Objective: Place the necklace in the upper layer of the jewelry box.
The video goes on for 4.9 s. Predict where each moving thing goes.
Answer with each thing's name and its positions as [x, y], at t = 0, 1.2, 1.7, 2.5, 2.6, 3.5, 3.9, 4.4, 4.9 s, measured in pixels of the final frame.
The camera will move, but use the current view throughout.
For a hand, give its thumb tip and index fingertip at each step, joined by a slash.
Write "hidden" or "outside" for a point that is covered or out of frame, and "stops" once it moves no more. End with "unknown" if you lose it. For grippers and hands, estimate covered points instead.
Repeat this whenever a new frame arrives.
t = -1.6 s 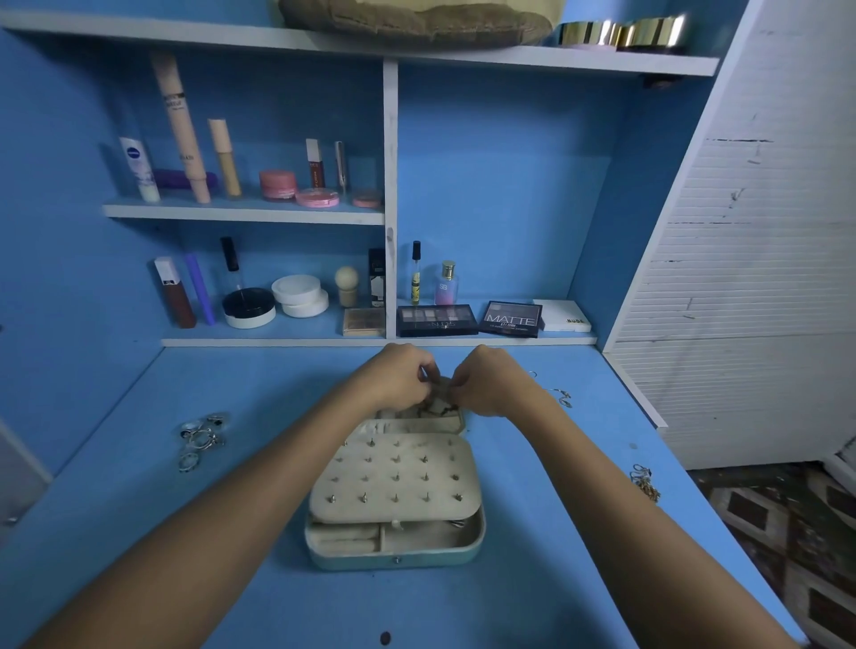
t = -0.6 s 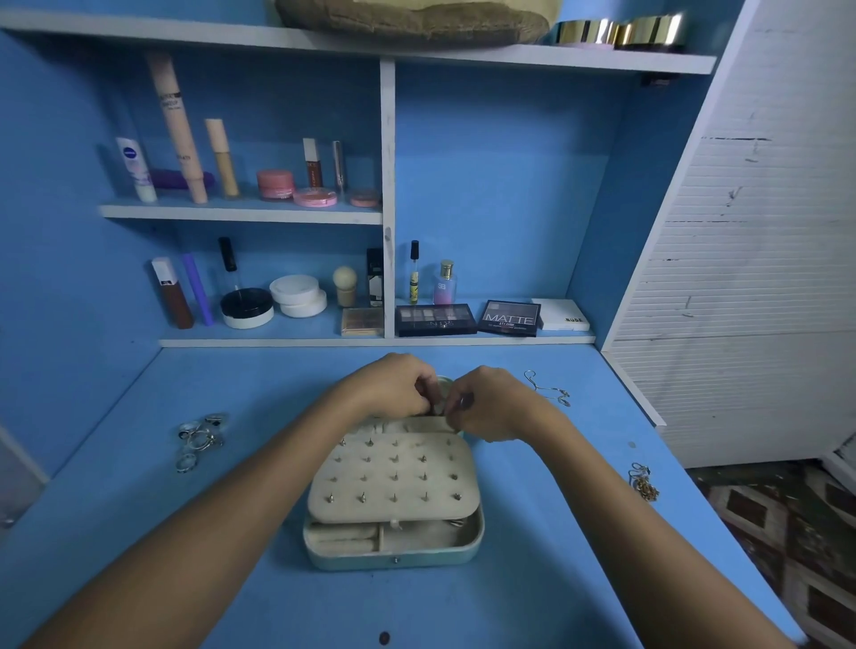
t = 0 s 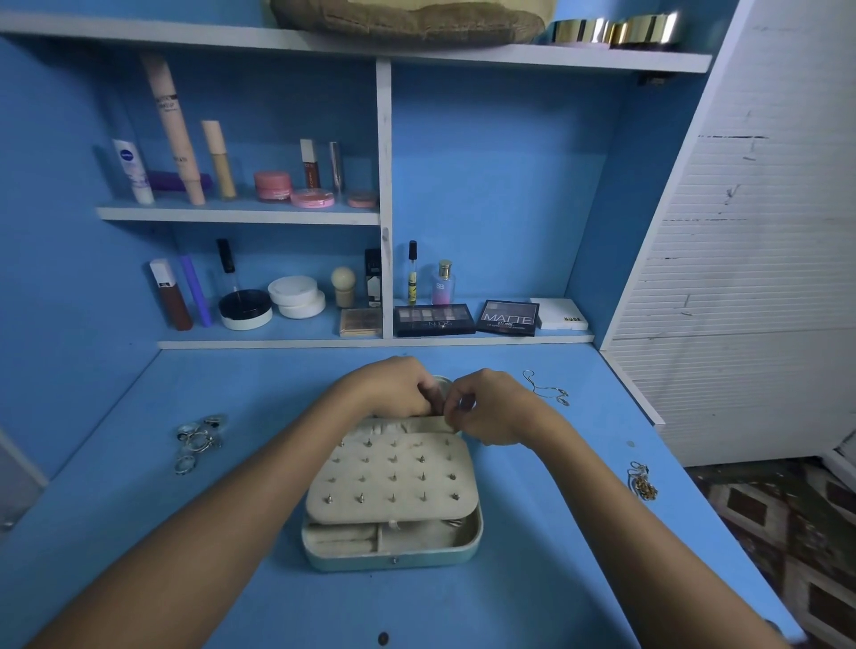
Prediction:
thin silver necklace: [546, 389] [546, 389] hidden hidden hidden [561, 392] [563, 389] [562, 375] [522, 362]
left hand: [426, 407]/[447, 415] [429, 416]/[436, 418] [481, 377]/[480, 381] [545, 382]/[549, 381] [547, 388]/[549, 384] [536, 381]/[542, 390] [548, 390]/[551, 389] [548, 371]/[548, 374] [488, 344]/[509, 357]
right hand: [456, 411]/[444, 419] [455, 410]/[450, 419] [509, 362]/[502, 371] [566, 389]/[567, 396] [560, 389]/[564, 397] [575, 400]/[570, 404] [576, 391]/[563, 394] [577, 380]/[566, 377] [533, 365]/[526, 369]

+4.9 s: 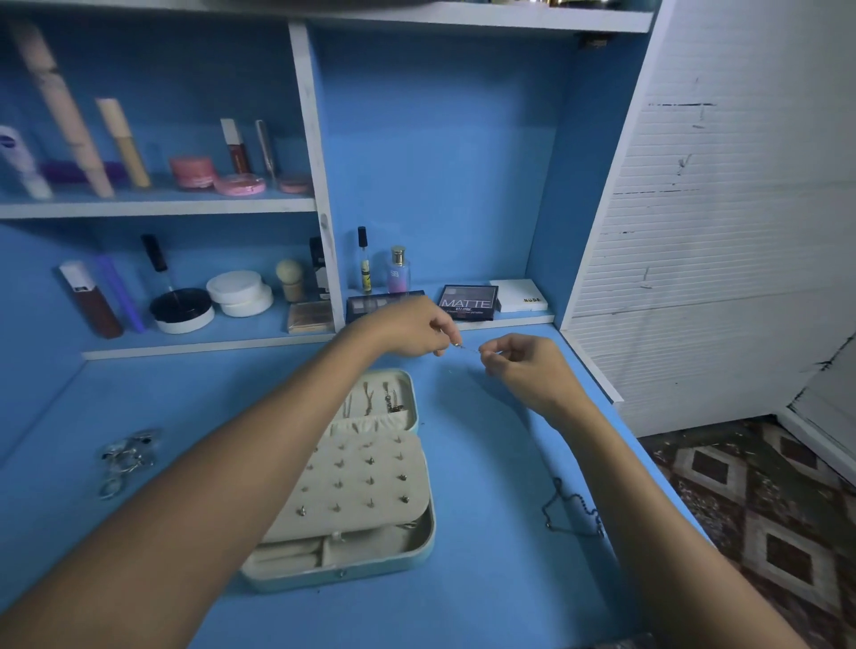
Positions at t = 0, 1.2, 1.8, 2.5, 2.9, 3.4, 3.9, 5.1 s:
thin silver necklace: [471, 351] [385, 372] [387, 384] [390, 393] stops
left hand: [441, 333]/[464, 344] [365, 368]/[374, 368] [349, 372]/[382, 378] [360, 381]/[388, 386] [373, 383]/[384, 375] [380, 396]/[388, 397] [384, 400]/[380, 406] [383, 405]/[400, 401]
right hand: [488, 351]/[481, 356] [417, 363]/[414, 378] [398, 374]/[409, 375] [399, 383]/[415, 384] [407, 382]/[408, 369] [406, 382]/[397, 372] [411, 388]/[400, 394] [410, 404]/[401, 415]

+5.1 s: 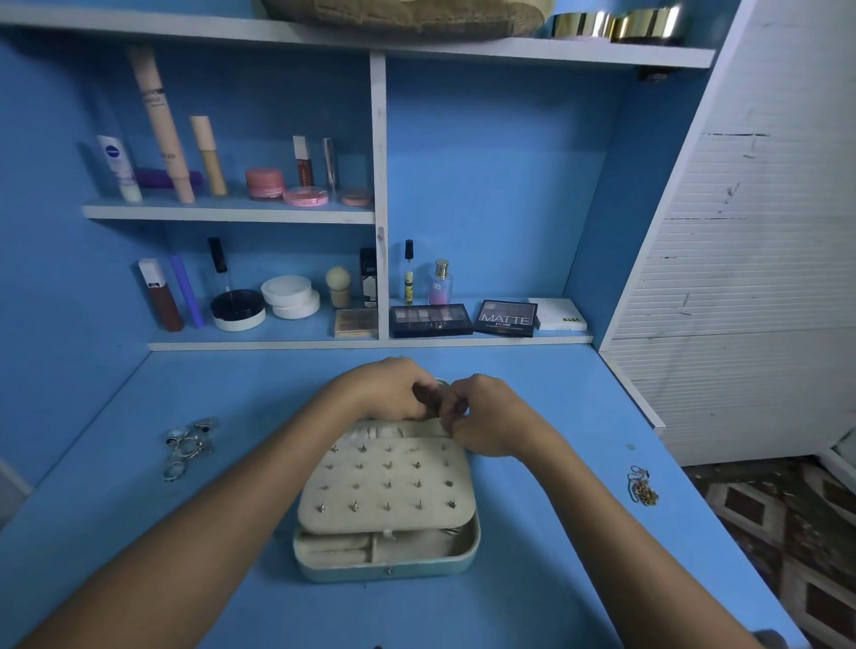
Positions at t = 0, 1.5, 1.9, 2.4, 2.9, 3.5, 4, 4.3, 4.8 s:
dark beaded chain necklace: hidden hidden hidden hidden hidden [604, 536] [604, 536] [604, 536] [621, 542]
left hand: [427, 413]/[442, 410] [424, 404]/[438, 408] [422, 403]/[433, 407] [418, 406]/[428, 421] [422, 413]/[430, 420] [453, 407]/[454, 411] [569, 458]/[569, 462] [609, 501]/[613, 501] [629, 522]/[630, 520]
right hand: [453, 413]/[446, 423] [456, 415]/[443, 421] [458, 415]/[444, 421] [454, 414]/[443, 421] [452, 414]/[443, 420] [480, 406]/[468, 409] [590, 454]/[583, 458] [640, 513]/[637, 518] [641, 538]/[644, 548]

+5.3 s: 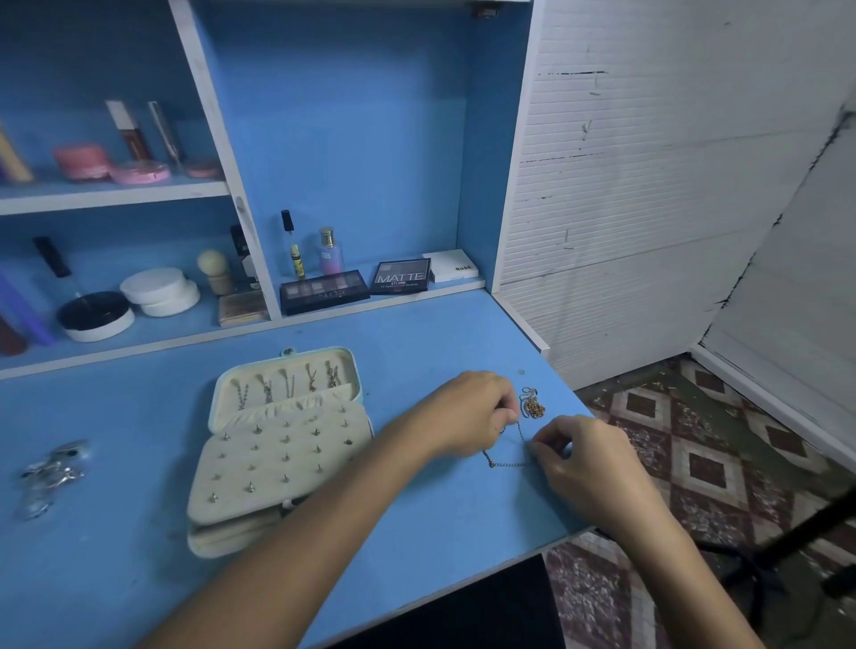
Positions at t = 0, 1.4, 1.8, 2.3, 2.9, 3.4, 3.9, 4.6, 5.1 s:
dark beaded chain necklace: [514, 450] [388, 371] [332, 348] [307, 345] [318, 356] [313, 362] [317, 367] [314, 370] [319, 375]
left hand: [510, 406]/[510, 415] [374, 321]/[398, 331] [288, 318]/[322, 325] [297, 325]/[314, 335] [303, 346]/[313, 356] [285, 358]/[302, 358] [274, 361]/[299, 360] [293, 359]/[309, 359] [298, 369]/[314, 357]
right hand: [536, 440]/[532, 447] [408, 384]/[406, 394] [364, 321]/[364, 344] [323, 303]/[326, 327] [312, 322]/[316, 337] [318, 343]/[330, 350] [324, 350]/[340, 351] [307, 347]/[322, 352] [343, 377]/[331, 385]

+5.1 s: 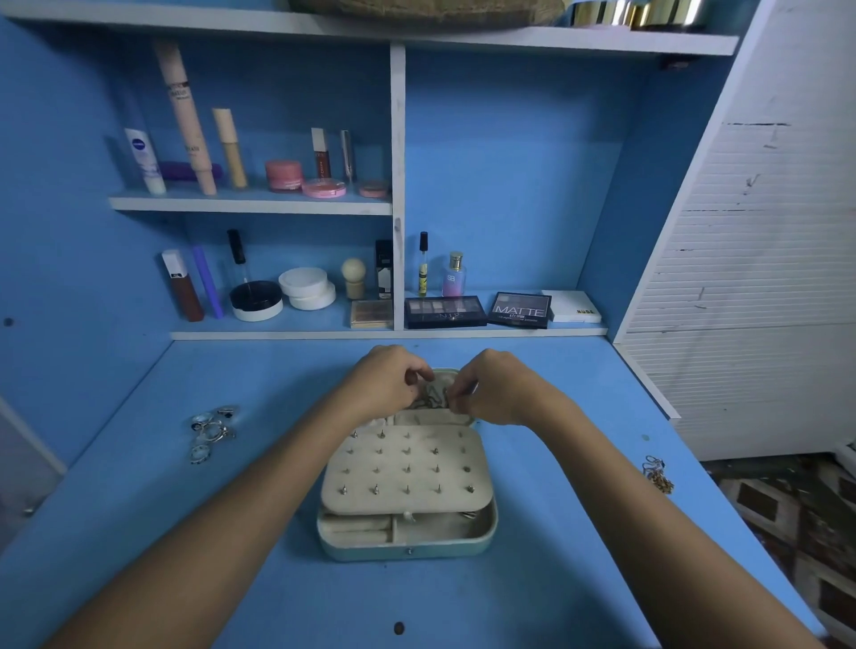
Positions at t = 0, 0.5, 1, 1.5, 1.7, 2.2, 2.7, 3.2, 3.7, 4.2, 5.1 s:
gold pendant necklace: [657, 474] [657, 474] [657, 474] [657, 474] [657, 474] [657, 474] [659, 475] [661, 476] [662, 479] [661, 476] [654, 444]
left hand: [417, 383]/[431, 375] [418, 394]/[431, 401] [420, 394]/[432, 406] [427, 398]/[431, 413] [428, 401]/[432, 406] [479, 393]/[479, 399] [598, 419]/[596, 424] [655, 460]/[653, 457] [643, 461]/[657, 467] [645, 462]/[641, 454] [646, 409]/[648, 422]
right hand: [460, 401]/[448, 406] [469, 401]/[456, 410] [469, 398]/[456, 405] [459, 400]/[457, 407] [454, 402]/[454, 409] [506, 388]/[500, 392] [629, 416]/[624, 422] [663, 469]/[669, 475] [674, 476]/[671, 485] [684, 476]/[670, 479] [640, 453]/[633, 440]

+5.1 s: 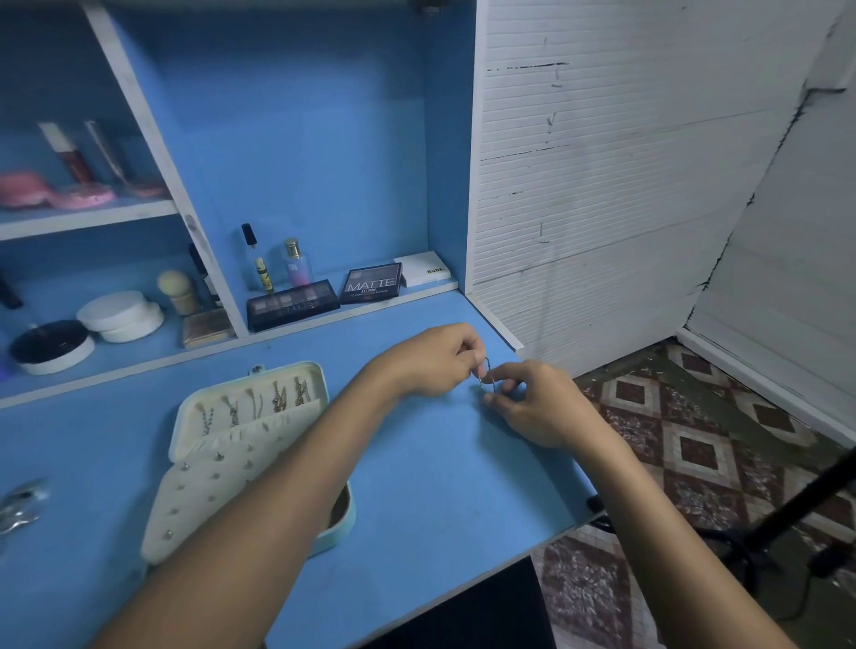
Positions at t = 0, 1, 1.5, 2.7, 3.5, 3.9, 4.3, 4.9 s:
gold pendant necklace: [490, 379] [384, 375] [306, 371] [235, 381] [246, 380] [248, 371] [251, 388] [255, 390]
left hand: [479, 349]/[482, 360] [364, 324]/[382, 338] [298, 329]/[321, 334] [214, 339]/[232, 335] [229, 350]/[237, 358] [221, 356]/[230, 359] [221, 378]/[243, 373] [214, 395]/[241, 392]
right hand: [486, 390]/[481, 379] [394, 386]/[406, 393] [332, 384]/[325, 373] [264, 373]/[260, 390] [246, 333]/[253, 350] [241, 341]/[253, 359] [268, 366]/[270, 374] [277, 375]/[284, 376]

